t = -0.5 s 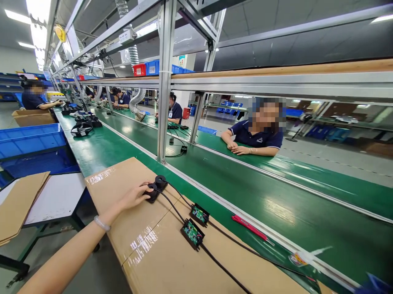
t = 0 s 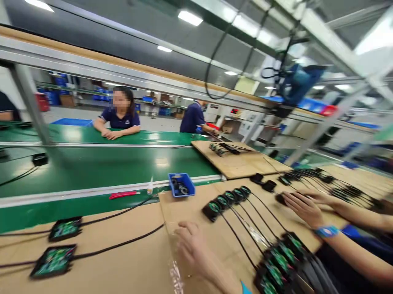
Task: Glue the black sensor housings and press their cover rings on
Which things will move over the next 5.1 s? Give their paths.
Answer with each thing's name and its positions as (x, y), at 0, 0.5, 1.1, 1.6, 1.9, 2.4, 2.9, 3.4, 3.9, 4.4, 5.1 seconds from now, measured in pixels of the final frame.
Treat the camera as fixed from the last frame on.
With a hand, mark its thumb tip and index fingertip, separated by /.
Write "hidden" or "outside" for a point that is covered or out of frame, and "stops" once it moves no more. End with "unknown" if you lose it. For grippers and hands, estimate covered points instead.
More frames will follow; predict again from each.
black sensor housing with cabled circuit box: (212, 211) (213, 211) (162, 229) (135, 251) (127, 254) (127, 252) (131, 251) (137, 263) stops
small white glue bottle: (150, 188) (150, 188) (150, 188) (150, 188) (150, 188) (154, 188) (171, 212) (186, 242) (179, 240) (168, 241) (162, 242)
right hand: (187, 241)/(176, 232) (214, 214)/(213, 205) outside/(214, 251) (206, 228)/(205, 212) (183, 223)/(178, 213) (149, 188)/(151, 185) (174, 209)/(172, 207) (189, 239)/(185, 238) (177, 236)/(177, 238) (164, 242)/(165, 243) (159, 243)/(159, 243)

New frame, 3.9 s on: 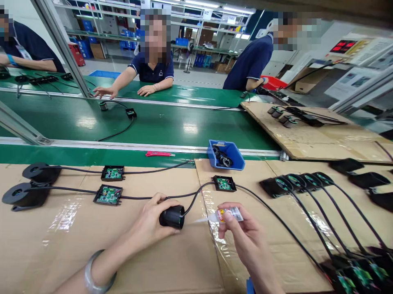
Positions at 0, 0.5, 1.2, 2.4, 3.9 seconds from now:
black sensor housing with cabled circuit box: (173, 217) (173, 217) (173, 217) (173, 218) (180, 225)
small white glue bottle: (226, 216) (214, 214) (208, 215) (206, 227) (203, 228)
left hand: (175, 231)/(181, 208) (174, 228)/(182, 207) (173, 226)/(182, 208) (172, 227)/(182, 205) (191, 245)/(180, 218)
right hand: (223, 211)/(218, 209) (207, 213)/(207, 213) (202, 213)/(203, 213) (200, 227)/(199, 221) (199, 228)/(197, 221)

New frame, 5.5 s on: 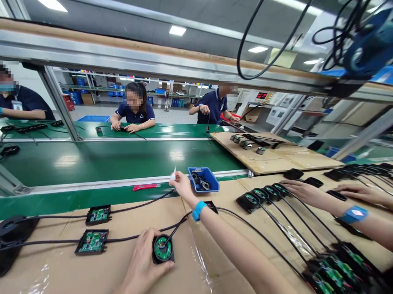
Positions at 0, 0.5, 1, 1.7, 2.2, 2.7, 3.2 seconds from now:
black sensor housing with cabled circuit box: (163, 249) (162, 247) (162, 246) (164, 250) (164, 249) (166, 243) (167, 241)
black slotted cover ring: hidden hidden hidden outside (154, 267) (164, 240) (166, 241)
right hand: (168, 174)/(169, 174) (183, 175)/(185, 171) (203, 180)/(205, 176) (174, 273)/(172, 246) (174, 250)/(175, 238) (183, 242)/(178, 237) (188, 236)/(181, 239)

